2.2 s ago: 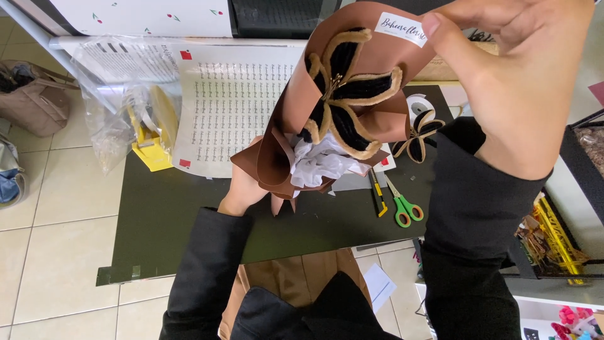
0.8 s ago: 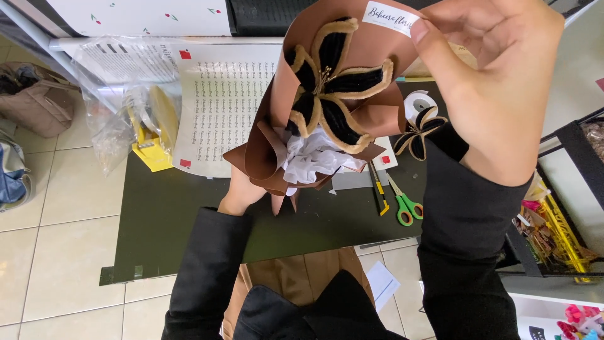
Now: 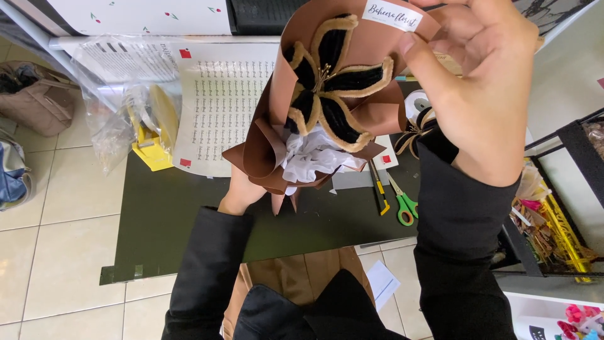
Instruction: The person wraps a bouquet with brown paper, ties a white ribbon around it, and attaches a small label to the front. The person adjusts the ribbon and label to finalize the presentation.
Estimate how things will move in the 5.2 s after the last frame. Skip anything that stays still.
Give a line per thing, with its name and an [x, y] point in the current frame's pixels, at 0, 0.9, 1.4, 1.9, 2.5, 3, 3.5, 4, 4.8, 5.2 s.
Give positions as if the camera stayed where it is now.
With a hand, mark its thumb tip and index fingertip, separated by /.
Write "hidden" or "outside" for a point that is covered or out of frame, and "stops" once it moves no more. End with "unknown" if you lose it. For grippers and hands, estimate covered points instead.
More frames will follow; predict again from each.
brown paper bouquet with white ribbon: [316, 125] [317, 125] [317, 126] [318, 126] [310, 124] [262, 134] [251, 199] [255, 198] [255, 208] [258, 220]
small white florist label: [392, 14] [393, 17] [400, 20] [392, 19] [380, 11] [357, 101] [337, 179] [342, 204] [361, 227] [361, 227]
left hand: [260, 137]/[255, 149] [259, 141]/[257, 154] [259, 143]/[259, 157] [264, 152]/[264, 143] [287, 101]/[302, 101] [258, 198]/[252, 175] [215, 226]/[216, 196] [215, 212]/[217, 198] [342, 265]/[345, 255] [342, 260]/[348, 263]
right hand: [405, 34]/outside [376, 29]/[376, 13] [369, 8]/outside outside outside [497, 83]/[499, 68] [358, 195]/[352, 184] [353, 221]/[348, 206] [346, 242]/[350, 243] [354, 261]/[350, 258]

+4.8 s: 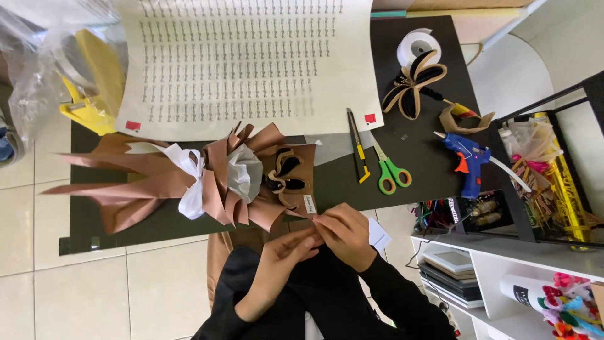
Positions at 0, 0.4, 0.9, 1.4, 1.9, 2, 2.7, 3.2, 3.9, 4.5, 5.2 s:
brown paper bouquet with white ribbon: [210, 181] [214, 195] [215, 201] stops
small white florist label: [310, 204] [310, 204] [311, 228] [307, 229] [303, 229] [302, 229] [302, 228] [303, 226] [303, 224] [305, 224] [307, 218]
left hand: [309, 242]/[317, 230] [311, 235]/[319, 237] [317, 239]/[316, 244] [318, 240]/[314, 246] [318, 242]/[313, 240] [318, 243]/[312, 240] [318, 244]/[312, 241] [322, 243]/[317, 239] [322, 234]/[322, 240] [318, 235]/[323, 235] [318, 237]/[320, 238]
right hand: [315, 217]/[318, 219] [322, 238]/[319, 234] [323, 233]/[317, 231] [318, 236]/[318, 234] [317, 233]/[328, 236] [316, 233]/[327, 234] [315, 235]/[324, 235] [315, 228]/[322, 227] [318, 224]/[323, 223] [317, 229]/[316, 228] [315, 211]/[318, 212]

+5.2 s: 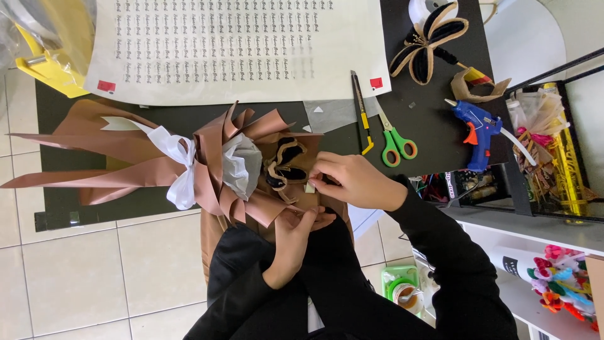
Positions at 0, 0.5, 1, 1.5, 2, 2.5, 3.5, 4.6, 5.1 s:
small white florist label: [310, 187] [311, 177] [338, 187] [341, 238] [341, 240] [348, 238] [318, 202] [312, 210] [311, 211]
left hand: [316, 208]/[319, 209] [316, 209]/[322, 212] [345, 247]/[353, 237] [328, 244]/[342, 237] [328, 251]/[341, 243] [315, 231]/[326, 212] [313, 219]/[324, 215] [312, 225]/[316, 209] [311, 225]/[316, 216]
right hand: [314, 181]/[317, 181] [318, 167]/[319, 168] [350, 201]/[349, 198] [341, 248]/[339, 229] [345, 234]/[344, 232] [357, 232]/[355, 228] [320, 195]/[321, 195] [311, 203]/[314, 204] [311, 205]/[313, 205]

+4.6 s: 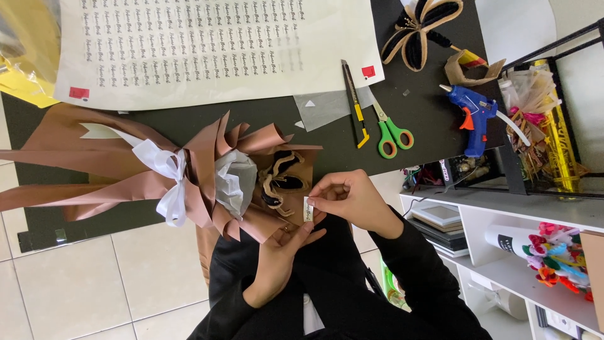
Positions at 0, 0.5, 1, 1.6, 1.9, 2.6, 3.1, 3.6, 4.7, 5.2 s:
left hand: [309, 224]/[313, 207] [308, 224]/[313, 214] [309, 224]/[313, 216] [308, 224]/[315, 220] [308, 223]/[316, 225] [310, 225]/[321, 221] [312, 227]/[323, 220] [311, 227]/[323, 223] [314, 233]/[322, 226] [319, 237]/[325, 228]
right hand: [307, 202]/[310, 203] [307, 204]/[309, 204] [306, 205]/[308, 204] [305, 198]/[308, 205] [307, 200]/[306, 204] [314, 200]/[310, 201] [315, 201]/[311, 204] [336, 192]/[332, 205] [316, 197]/[306, 208] [303, 204]/[302, 206]

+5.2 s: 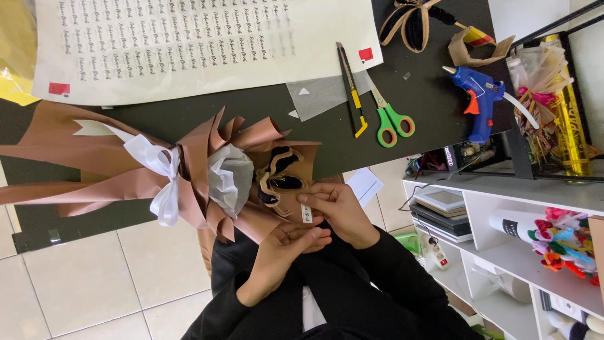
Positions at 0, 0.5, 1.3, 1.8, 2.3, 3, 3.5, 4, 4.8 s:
left hand: [317, 231]/[323, 222] [319, 245]/[320, 237] [319, 249]/[322, 227] [314, 241]/[317, 235] [318, 232]/[313, 253] [318, 244]/[315, 254] [317, 243]/[315, 253] [316, 244]/[317, 249] [306, 240]/[309, 242]
right hand: [300, 197]/[299, 200] [302, 223]/[301, 193] [307, 200]/[304, 206] [315, 196]/[307, 204] [303, 199]/[300, 205] [300, 203]/[302, 202] [303, 221]/[301, 193] [303, 206]/[304, 213] [303, 230]/[298, 193]

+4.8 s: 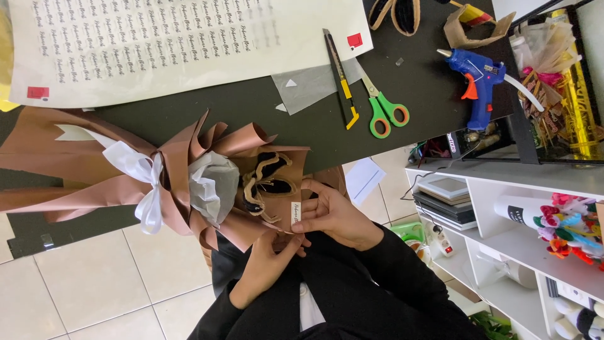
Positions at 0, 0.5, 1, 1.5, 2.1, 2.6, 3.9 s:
brown paper bouquet with white ribbon: [174, 185] [175, 185] [175, 186] [172, 187] [179, 185] [69, 72] [226, 137]
small white florist label: [295, 213] [296, 213] [297, 214] [297, 213] [300, 207] outside outside
left hand: [300, 237]/[304, 239] [300, 236]/[306, 238] [300, 235]/[301, 239] [130, 294]/[87, 223] [145, 198]/[137, 153] [76, 101]/outside [235, 262]/[195, 178]
right hand: [295, 228]/[290, 190] [294, 225]/[290, 188] [296, 213]/[293, 198] [333, 191]/[317, 203] [339, 195]/[325, 199] [377, 123]/[351, 109] [251, 203]/[247, 183]

